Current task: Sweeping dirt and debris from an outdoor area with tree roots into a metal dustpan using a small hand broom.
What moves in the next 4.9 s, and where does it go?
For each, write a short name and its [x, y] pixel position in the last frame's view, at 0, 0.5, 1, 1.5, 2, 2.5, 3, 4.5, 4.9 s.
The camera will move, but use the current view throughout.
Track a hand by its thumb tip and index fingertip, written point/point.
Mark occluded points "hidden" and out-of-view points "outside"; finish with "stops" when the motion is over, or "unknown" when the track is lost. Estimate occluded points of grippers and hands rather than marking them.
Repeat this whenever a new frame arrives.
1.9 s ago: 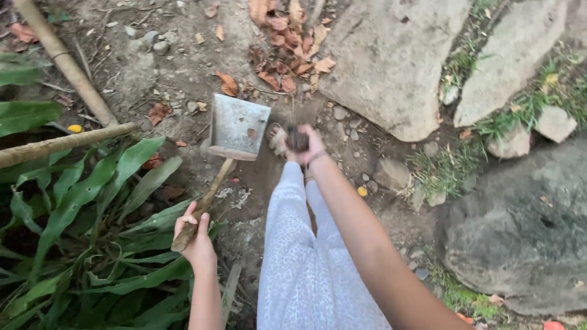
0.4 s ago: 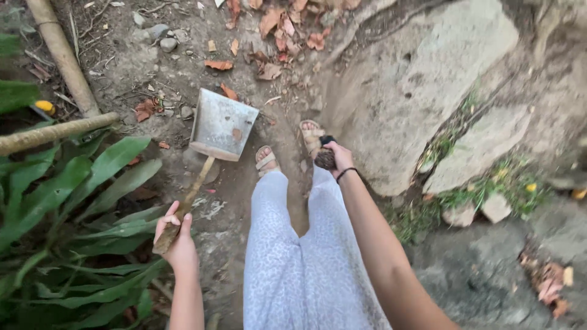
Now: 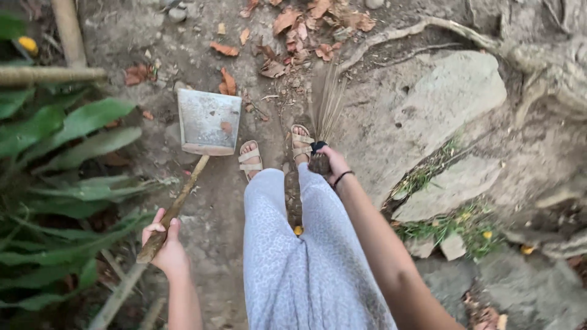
metal dustpan with wooden handle: [209, 125] [192, 161] [193, 155] [190, 155] [185, 181] [191, 149] [185, 145] [175, 156] [166, 173]
stick hand broom with black binding: [324, 119] [322, 134] [313, 126] [325, 115] [285, 75] [331, 121] [297, 106] [149, 162] [142, 207]
left hand: [176, 222]/[163, 229] [181, 254]/[169, 263] [187, 252]/[176, 262] [190, 252]/[179, 262] [187, 267]/[178, 278] [191, 247]/[181, 257] [198, 236]/[190, 246] [212, 232]/[209, 243] [220, 244]/[217, 256]
right hand: [319, 150]/[318, 150] [351, 143]/[356, 145] [332, 150]/[333, 150] [322, 157]/[325, 144] [305, 86]/[302, 90] [355, 130]/[355, 134] [321, 115]/[319, 122] [161, 183]/[165, 186] [149, 202]/[156, 207]

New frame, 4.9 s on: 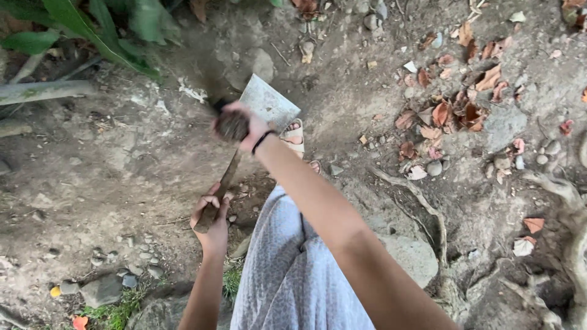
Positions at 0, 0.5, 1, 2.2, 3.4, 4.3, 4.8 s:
metal dustpan with wooden handle: [267, 106] [236, 127] [278, 120] [362, 112] [484, 111] [526, 93] [506, 54]
stick hand broom with black binding: [216, 99] [255, 79] [322, 92] [418, 160] [487, 185] [506, 192] [491, 167]
left hand: [227, 199]/[217, 207] [211, 207]/[202, 214] [226, 199]/[216, 204] [279, 145]/[273, 143] [419, 135]/[424, 131] [471, 87]/[484, 80] [452, 57]/[458, 47]
right hand: [229, 106]/[221, 112] [263, 97]/[260, 96] [335, 113]/[325, 114] [401, 191]/[396, 189] [463, 230]/[462, 228] [503, 209]/[498, 211] [491, 183]/[482, 181]

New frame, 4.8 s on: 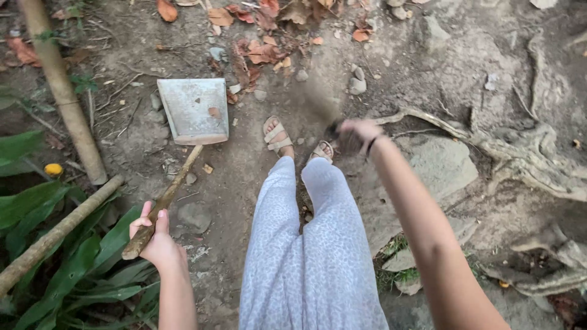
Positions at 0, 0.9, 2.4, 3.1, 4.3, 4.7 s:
metal dustpan with wooden handle: [194, 114] [143, 136] [172, 112] [147, 72] [134, 64] [126, 52]
stick hand broom with black binding: [328, 114] [266, 134] outside outside [103, 64] [73, 66]
left hand: [163, 212]/[150, 222] [139, 250]/[128, 264] [204, 204]/[198, 214] [179, 174]/[172, 186] [169, 162]/[160, 171] [159, 159]/[152, 170]
right hand: [341, 128]/[340, 127] [287, 155]/[289, 152] [279, 4]/[283, 8] outside [102, 92]/[107, 101] [90, 90]/[96, 104]

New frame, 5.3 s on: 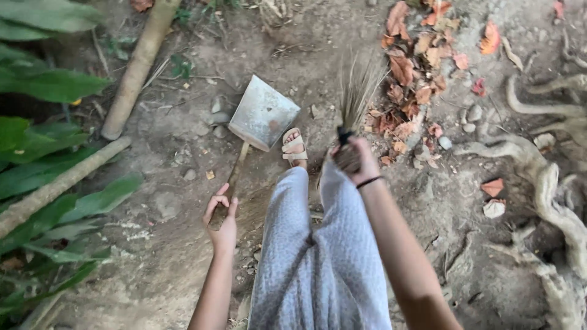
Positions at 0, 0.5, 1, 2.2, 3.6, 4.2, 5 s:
metal dustpan with wooden handle: [262, 115] [283, 107] [299, 91] outside outside outside outside
stick hand broom with black binding: [353, 110] [343, 101] [351, 97] [438, 50] [511, 61] [421, 110] [432, 48]
left hand: [235, 199]/[227, 207] [239, 193]/[229, 199] [253, 177]/[244, 182] outside outside outside outside
right hand: [351, 138]/[344, 139] [327, 137]/[321, 138] [345, 127]/[332, 131] [436, 77]/[435, 76] [477, 92]/[462, 81] [423, 83]/[418, 73] outside/[436, 7]

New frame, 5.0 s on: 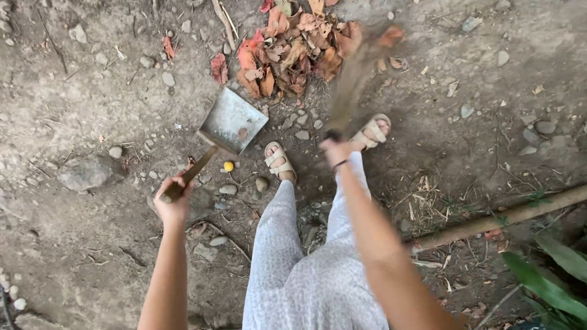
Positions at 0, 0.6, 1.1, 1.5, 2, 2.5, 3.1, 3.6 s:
metal dustpan with wooden handle: [232, 123] [225, 120] [219, 125] [217, 124] [228, 120] [232, 123] [70, 197] outside
stick hand broom with black binding: [344, 105] [329, 118] [287, 79] [265, 126] [315, 130] [446, 108] [379, 103] [263, 57]
left hand: [193, 183]/[185, 183] [213, 183]/[207, 185] [214, 180]/[208, 182] [214, 178]/[207, 179] [215, 190]/[208, 196] [188, 212]/[174, 224] [60, 296]/[40, 317] outside
right hand: [325, 141]/[332, 138] [378, 183]/[378, 156] [294, 121]/[298, 122] [306, 191]/[310, 162] [378, 211]/[375, 173] [446, 173]/[441, 162] [411, 156]/[390, 150] [332, 108]/[316, 115]

